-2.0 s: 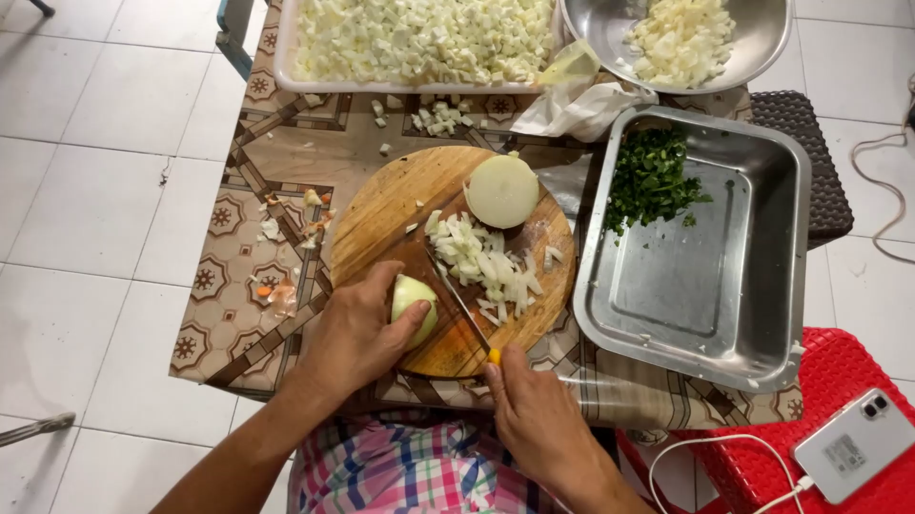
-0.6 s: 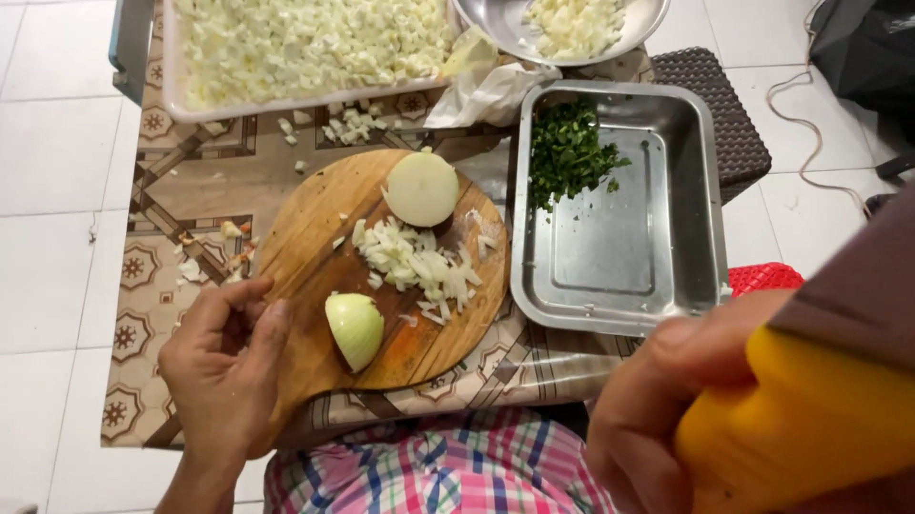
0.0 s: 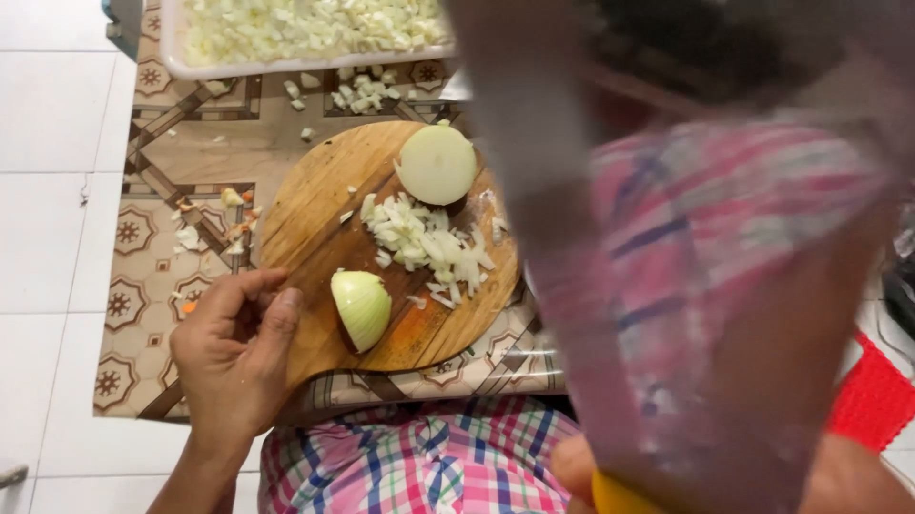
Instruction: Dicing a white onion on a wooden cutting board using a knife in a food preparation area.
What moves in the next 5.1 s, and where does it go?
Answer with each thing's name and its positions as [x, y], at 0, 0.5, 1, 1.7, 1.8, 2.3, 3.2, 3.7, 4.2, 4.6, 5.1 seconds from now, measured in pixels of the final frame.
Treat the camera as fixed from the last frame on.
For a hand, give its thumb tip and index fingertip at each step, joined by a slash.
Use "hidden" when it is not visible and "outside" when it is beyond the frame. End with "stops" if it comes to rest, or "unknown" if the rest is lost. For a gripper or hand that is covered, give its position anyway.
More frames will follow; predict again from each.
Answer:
yellow-handled knife: [406, 474] [251, 498] [409, 327] [412, 333] [411, 334] [402, 323] [409, 338] [405, 334] [412, 334] [399, 327] [402, 345]
left hand: [289, 293]/[286, 276] [309, 289]/[306, 271] [360, 286]/[348, 288] [362, 286]/[347, 290] [364, 286]/[349, 291] [363, 283]/[346, 288] [361, 286]/[346, 287] stops

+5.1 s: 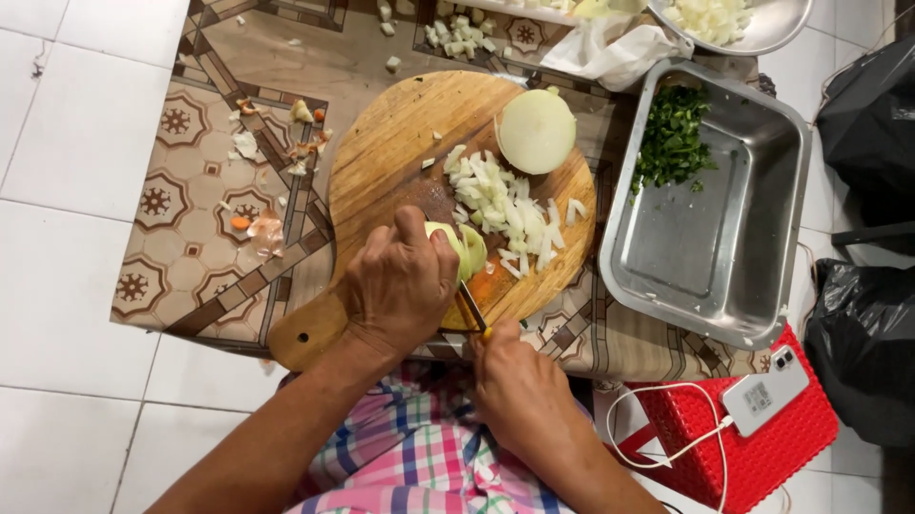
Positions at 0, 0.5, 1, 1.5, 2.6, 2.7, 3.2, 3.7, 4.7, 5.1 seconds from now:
yellow-handled knife: [469, 300] [473, 294] [465, 287] [462, 296] [511, 284] [499, 292] [477, 293] [469, 301] stops
left hand: [440, 235]/[422, 232] [438, 234]/[420, 236] [441, 228]/[417, 224] [429, 229]/[416, 230] [465, 277]/[441, 212] [459, 282]/[442, 215] [454, 287]/[438, 216] [456, 286]/[429, 212] [454, 267]/[426, 220] [411, 256]/[389, 212]
right hand: [476, 337]/[486, 357] [469, 342]/[490, 360] [462, 329]/[480, 347] [455, 342]/[473, 357] [509, 335]/[509, 350] [496, 341]/[508, 358] [474, 345]/[494, 365] [470, 350]/[489, 366] [486, 340]/[477, 350] [498, 351]/[484, 366]

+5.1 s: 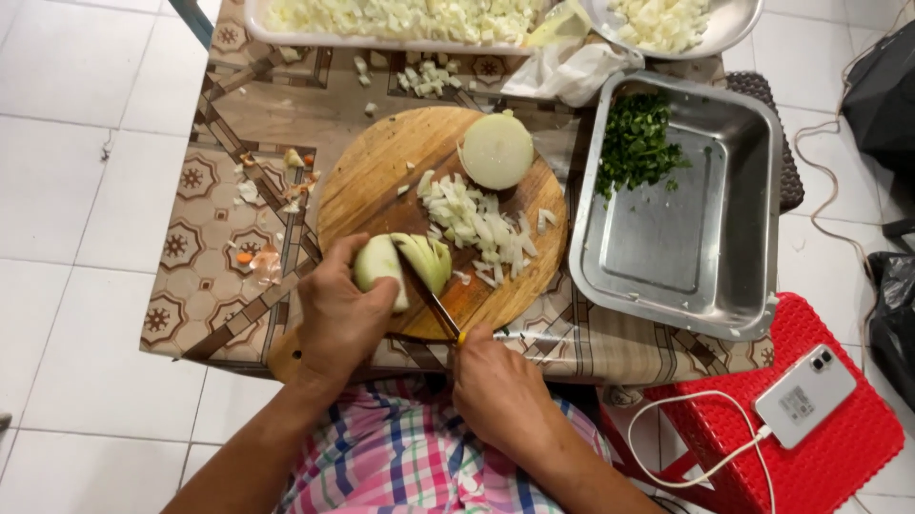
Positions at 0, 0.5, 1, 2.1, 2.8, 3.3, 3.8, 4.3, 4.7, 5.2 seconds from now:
yellow-handled knife: [440, 308] [439, 305] [426, 296] [511, 302] [492, 312] [478, 314] [484, 296] [466, 297] [486, 294] [473, 311]
peeled greenish onion half: [416, 266] [425, 262] [425, 262] [428, 261] [432, 271] stops
C-shaped onion layers: [376, 263] [363, 257] [359, 273] [353, 212] stops
small onion core piece: hidden [373, 296] [374, 309] [367, 274] stops
left hand: [387, 273]/[366, 236] [367, 269]/[359, 239] [356, 285]/[352, 254] [453, 265]/[423, 232] [456, 290]/[441, 252] [437, 279]/[439, 252] [453, 284]/[435, 247] [428, 281]/[431, 253] [435, 279]/[438, 249] [428, 282]/[431, 253]
right hand: [477, 357]/[466, 373] [446, 356]/[464, 365] [470, 354]/[452, 367] [518, 354]/[537, 366] [498, 359]/[521, 373] [490, 349]/[505, 367] [487, 342]/[508, 358] [475, 337]/[494, 356] [489, 339]/[507, 349] [478, 355]/[502, 369]

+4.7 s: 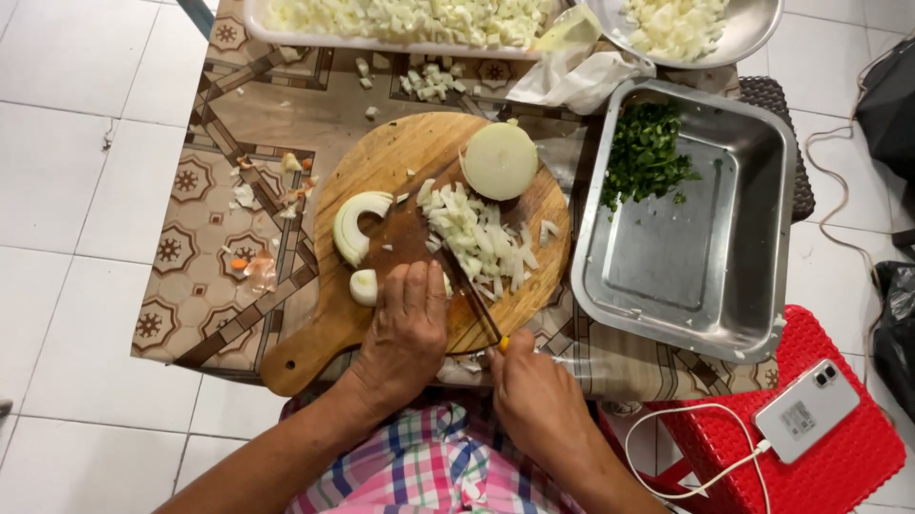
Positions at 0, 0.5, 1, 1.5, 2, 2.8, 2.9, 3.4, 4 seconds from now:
yellow-handled knife: [483, 310] [469, 326] [465, 315] [466, 318] [476, 315] [470, 322] [468, 321] [464, 326] [478, 318]
left hand: [430, 294]/[435, 264] [424, 297]/[427, 267] [422, 291]/[428, 265] [425, 297]/[427, 269] [419, 297]/[427, 266] [420, 295]/[422, 270] [421, 296]/[423, 268] [421, 288]/[424, 275] [452, 315]/[428, 253]
right hand: [485, 356]/[503, 367] [474, 373]/[497, 387] [471, 354]/[489, 371] [470, 363]/[493, 373] [482, 354]/[495, 360] [476, 374]/[499, 384] [474, 375]/[500, 386] [468, 352]/[485, 366] [483, 362]/[507, 376]

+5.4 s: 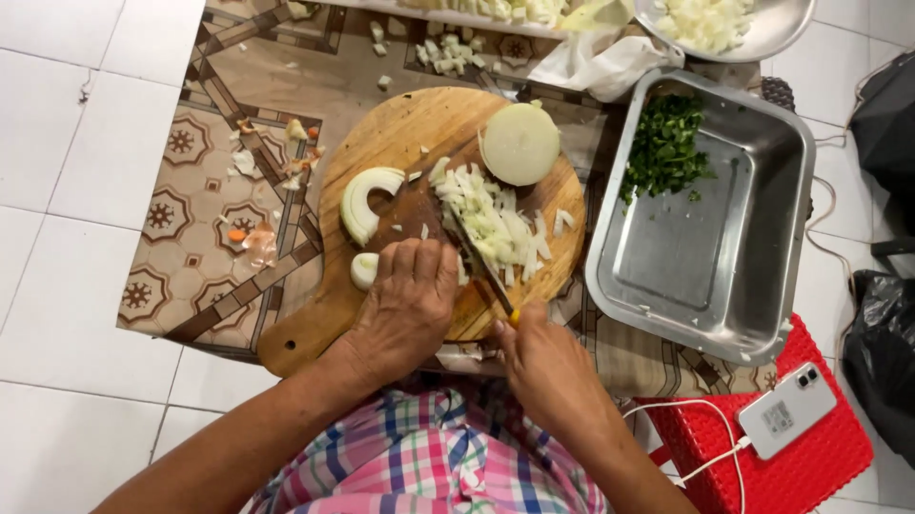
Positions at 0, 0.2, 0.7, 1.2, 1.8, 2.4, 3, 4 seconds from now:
yellow-handled knife: [495, 278] [497, 295] [475, 292] [488, 294] [472, 293] [483, 294] stops
left hand: [441, 269]/[449, 245] [457, 287]/[444, 230] [433, 270]/[443, 244] [431, 271]/[435, 248] [432, 276]/[435, 250] [432, 270]/[436, 245] [448, 283]/[444, 256] [442, 271]/[447, 261]
right hand: [495, 325]/[515, 334] [495, 343]/[516, 357] [475, 334]/[498, 353] [486, 342]/[506, 355] [470, 338]/[493, 350] [488, 333]/[506, 351] [484, 351]/[512, 364] [484, 337]/[502, 354]

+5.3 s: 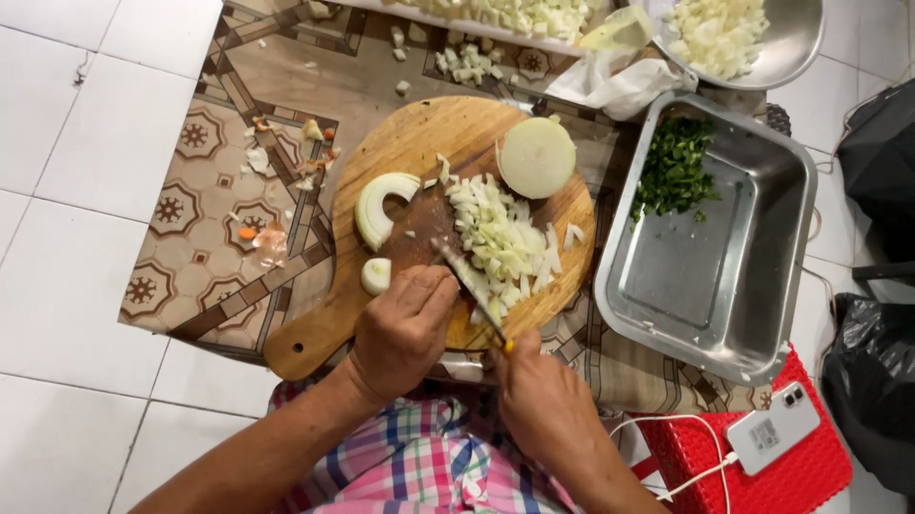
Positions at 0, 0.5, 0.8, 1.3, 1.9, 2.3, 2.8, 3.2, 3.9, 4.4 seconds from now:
yellow-handled knife: [483, 307] [478, 316] [464, 299] [478, 315] [464, 304] [495, 284] [480, 298] [480, 312] [485, 321] [479, 327]
peeled greenish onion half: [455, 286] [445, 286] [446, 278] [448, 278] [447, 267] hidden hidden hidden hidden hidden
small onion core piece: [376, 276] [376, 276] [376, 276] [376, 276] [376, 276] [391, 276] [406, 277] [441, 283] [448, 286] [448, 288]
left hand: [447, 280]/[457, 271] [440, 285]/[449, 286] [441, 282]/[451, 280] [431, 282]/[446, 284] [435, 278]/[445, 283] [415, 262]/[413, 240] [409, 293]/[401, 254] [443, 293]/[440, 259] [440, 301]/[453, 264] [450, 302]/[447, 270]
right hand: [492, 347]/[507, 362] [483, 360]/[509, 372] [465, 338]/[484, 355] [482, 360]/[509, 369] [473, 347]/[494, 358] [500, 337]/[522, 328] [490, 348]/[505, 359] [490, 365]/[508, 374] [490, 373]/[508, 381] [483, 375]/[502, 395]

